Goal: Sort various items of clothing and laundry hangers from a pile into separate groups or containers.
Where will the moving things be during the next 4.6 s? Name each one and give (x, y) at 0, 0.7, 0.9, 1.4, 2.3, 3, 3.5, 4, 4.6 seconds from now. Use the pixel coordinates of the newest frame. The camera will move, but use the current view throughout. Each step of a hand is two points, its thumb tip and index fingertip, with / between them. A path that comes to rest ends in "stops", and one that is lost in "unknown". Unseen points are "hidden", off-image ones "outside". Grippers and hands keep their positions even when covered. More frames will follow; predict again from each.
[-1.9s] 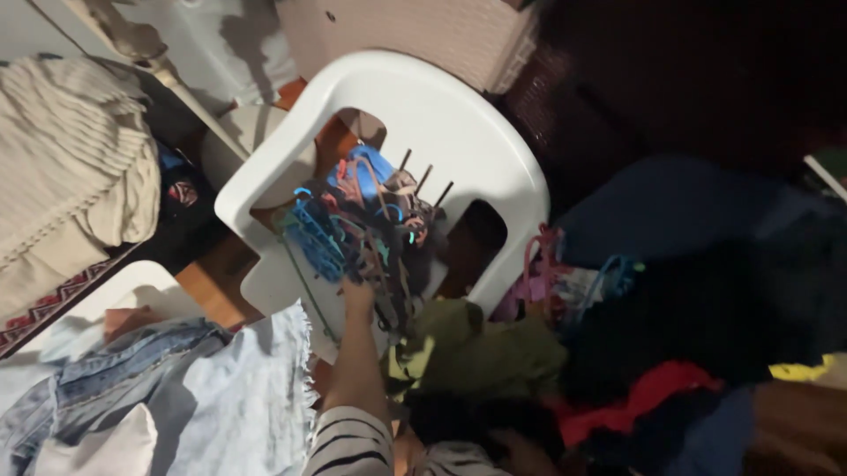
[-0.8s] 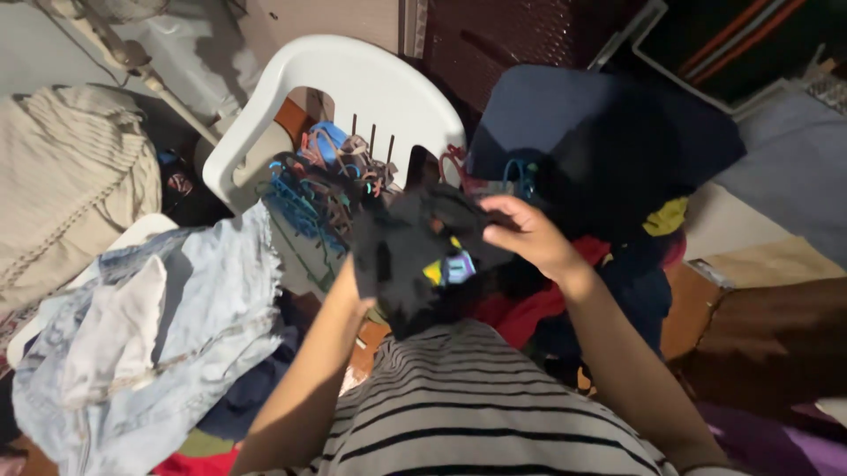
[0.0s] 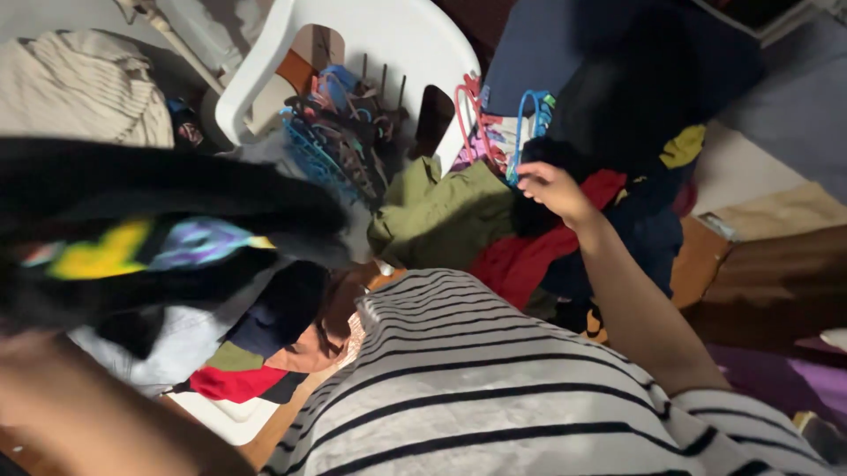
black T-shirt with yellow and purple lettering: (159, 231) (262, 221) (262, 221) (262, 221) (262, 221) hidden hidden hidden hidden
black shirt with multicolor block print: (602, 126) (602, 126) (602, 126) (601, 123) (436, 122) (132, 232) (189, 272) (229, 262) (282, 239)
right hand: (521, 183)/(515, 171) (572, 177)/(569, 164) (606, 152)/(636, 116) (624, 134)/(670, 96) (509, 221)/(512, 202) (279, 238)/(241, 186) (260, 267)/(247, 203) (272, 305)/(234, 268) (501, 254)/(504, 227)

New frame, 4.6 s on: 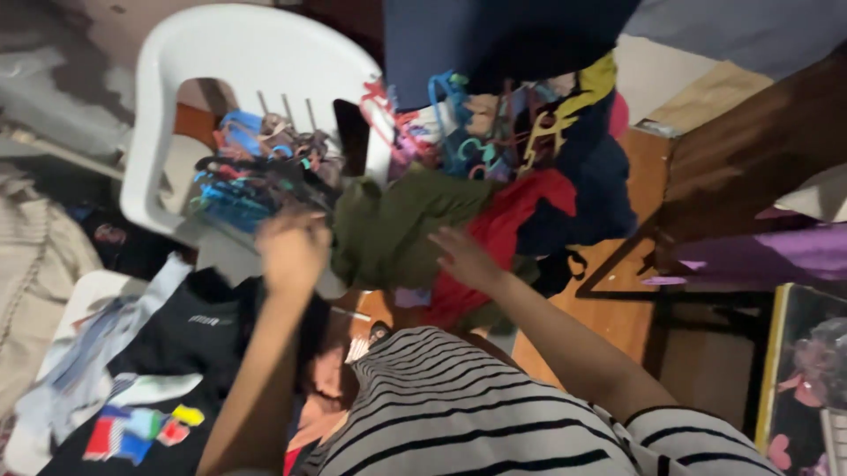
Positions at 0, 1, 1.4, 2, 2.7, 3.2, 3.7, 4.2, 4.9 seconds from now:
red garment: (503, 231) (478, 228) (441, 192) (161, 446) outside stops
olive green shorts: (404, 225) (404, 225) (404, 225) (404, 225) (404, 225) (437, 240) (441, 256) (428, 271) (163, 350)
left hand: (318, 229)/(317, 221) (467, 227)/(454, 187) (384, 208)/(377, 180) outside (290, 241)/(281, 241) (399, 203)/(372, 163) (417, 244)/(415, 237) (368, 267)/(360, 259) outside
right hand: (438, 260)/(428, 233) (496, 177)/(487, 172) (505, 140)/(498, 138) (432, 237)/(428, 239) (481, 219)/(477, 222) (499, 191)/(496, 198) (502, 206)/(494, 193) (486, 238)/(480, 235) (492, 145)/(476, 146)

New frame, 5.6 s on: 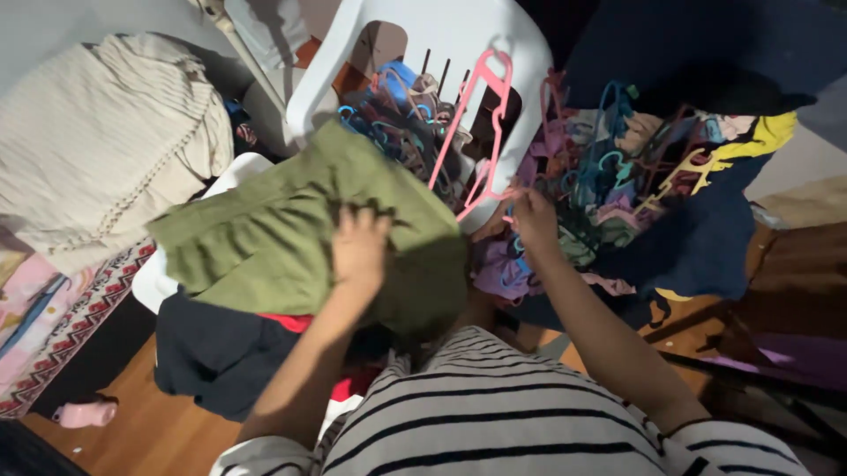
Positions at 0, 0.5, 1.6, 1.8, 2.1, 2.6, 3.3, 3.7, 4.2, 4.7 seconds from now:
olive green shorts: (311, 238) (235, 266) (353, 304) stops
pink plastic hanger: (476, 139) (515, 125) (426, 132) (381, 157) (364, 149) (365, 176) (373, 157) stops
navy blue garment: (688, 245) (688, 245) (688, 245) (688, 245) (688, 245) (688, 245) (689, 268) (683, 277) (676, 276) (646, 233)
left hand: (394, 257)/(388, 218) (72, 305)/(73, 294) (407, 189)/(408, 186) (385, 198)/(386, 195) (374, 186)/(373, 181) (385, 193)/(387, 186) (529, 189)/(535, 188) (549, 196)/(558, 191) (568, 201)/(576, 196) (599, 248)/(598, 213)
right hand: (517, 190)/(506, 197) (552, 168)/(539, 173) (515, 143)/(509, 135) (536, 183)/(533, 177) (548, 214)/(542, 212) (554, 225)/(549, 224) (660, 239)/(725, 232) (682, 256)/(693, 254) (674, 254)/(676, 253) (621, 205)/(627, 221)

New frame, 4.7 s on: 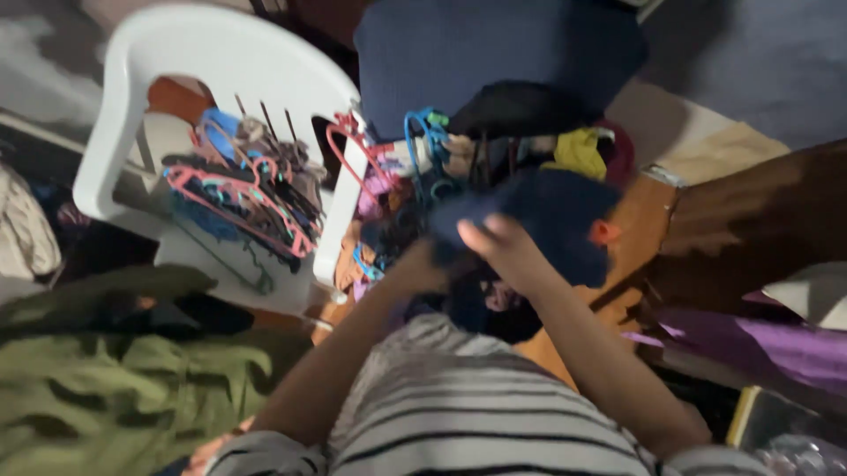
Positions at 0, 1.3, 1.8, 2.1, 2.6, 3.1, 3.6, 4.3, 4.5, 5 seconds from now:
navy blue garment: (523, 231) (333, 317) (51, 438) stops
yellow clip hanger: (528, 196) (528, 196) (528, 196) (528, 196) (528, 196) (524, 208) (507, 234) (476, 116) (429, 135) (306, 177)
bright yellow top: (578, 152) (578, 152) (578, 152) (578, 152) (578, 152) (578, 152) (565, 183) (521, 198) (483, 184) (386, 181)
mustard yellow round pad: hidden hidden (541, 288) (541, 288) (541, 288) (547, 292) (554, 296) (418, 262) (374, 266) (294, 312)
small lilac garment: hidden (548, 244) (548, 244) (548, 244) (548, 244) (548, 244) (524, 229) (469, 197) (419, 203) (370, 245)
left hand: (466, 272)/(461, 233) (232, 391)/(198, 366) outside unknown
right hand: (470, 228)/(483, 240) (282, 320)/(263, 306) (336, 291)/(326, 281) (379, 283)/(374, 272) (440, 260)/(433, 251) (521, 226)/(532, 204) (518, 228)/(519, 233) (603, 95)/(586, 84) (462, 175)/(478, 134) (331, 255)/(329, 244)

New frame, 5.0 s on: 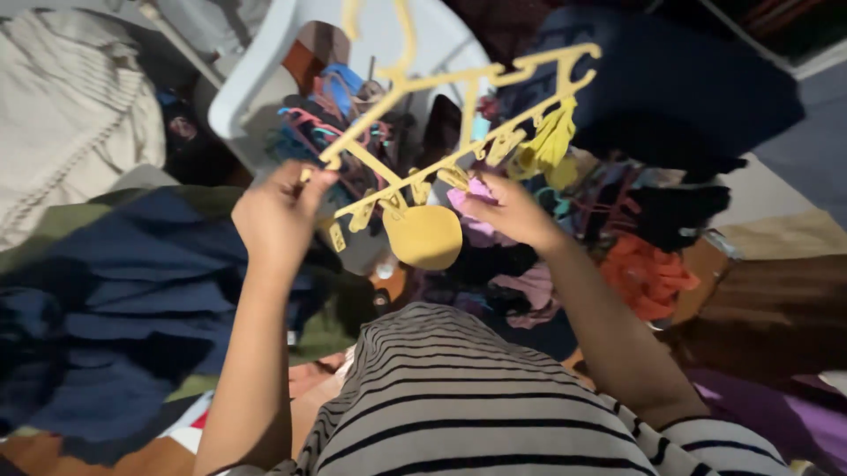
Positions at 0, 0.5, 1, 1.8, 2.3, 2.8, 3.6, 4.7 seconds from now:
yellow clip hanger: (443, 126) (389, 126) (235, 59) (219, 48) (222, 46) (273, 36) (403, 101) (362, 86)
bright yellow top: (545, 143) (466, 138) (375, 61) (320, 60) (311, 73) (419, 79) (494, 139) (439, 230)
mustard yellow round pad: (425, 235) (349, 225) (278, 158) (241, 119) (243, 133) (269, 142) (393, 217) (411, 207)
small lilac garment: (476, 209) (435, 220) (409, 202) (353, 138) (353, 60) (360, 113) stops
left hand: (332, 172)/(312, 176) (282, 157)/(268, 159) (183, 129)/(172, 133) (137, 108)/(135, 116) (138, 114)/(134, 121) (160, 113)/(156, 115) (290, 169)/(292, 183) (288, 154)/(297, 178)
right hand: (462, 199)/(461, 188) (398, 173)/(392, 173) (383, 147)/(384, 141) (312, 14)/outside outside (420, 3)/(416, 11) (539, 58)/(543, 33) (404, 187)/(399, 169)

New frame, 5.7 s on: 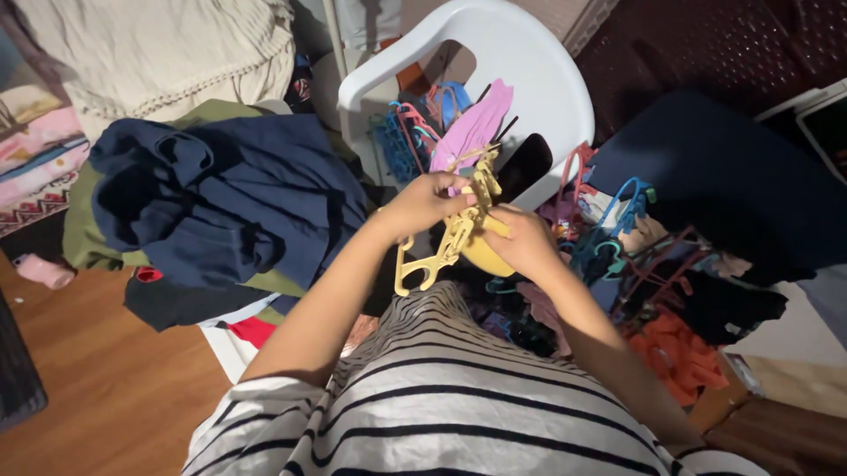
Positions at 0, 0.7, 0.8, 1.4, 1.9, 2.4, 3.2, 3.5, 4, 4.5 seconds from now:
yellow clip hanger: (457, 225) (429, 210) (434, 236) (434, 208) (431, 157) (452, 178) (470, 265) (466, 255) (461, 273) (424, 226)
bright yellow top: (532, 265) (532, 265) (499, 254) (346, 202) (376, 213) (405, 211) (472, 107) (165, 193) (161, 222) (161, 222)
mustard yellow round pad: (490, 247) (498, 141) (466, 155) (394, 237) (406, 265) (417, 248) (423, 182) (224, 227) (246, 185) hidden
small black pad: hidden hidden hidden hidden hidden (393, 227) (433, 138) (186, 222) (219, 162) hidden
left hand: (471, 198)/(471, 190) (451, 205)/(444, 178) (462, 223)/(463, 201) (435, 214)/(449, 189) (418, 235)/(427, 211) (447, 206)/(463, 194) (453, 238)/(453, 225) (463, 253)/(463, 243) (451, 237)/(453, 232) (415, 212)/(414, 205)
right hand: (484, 231)/(481, 212) (523, 103)/(507, 94) (472, 41)/(462, 39) (371, 229)/(366, 155) (402, 240)/(405, 202) (435, 228)/(438, 189) (490, 175)/(520, 110) (253, 212)/(212, 164) (368, 135)/(363, 89) (450, 158)/(454, 149)

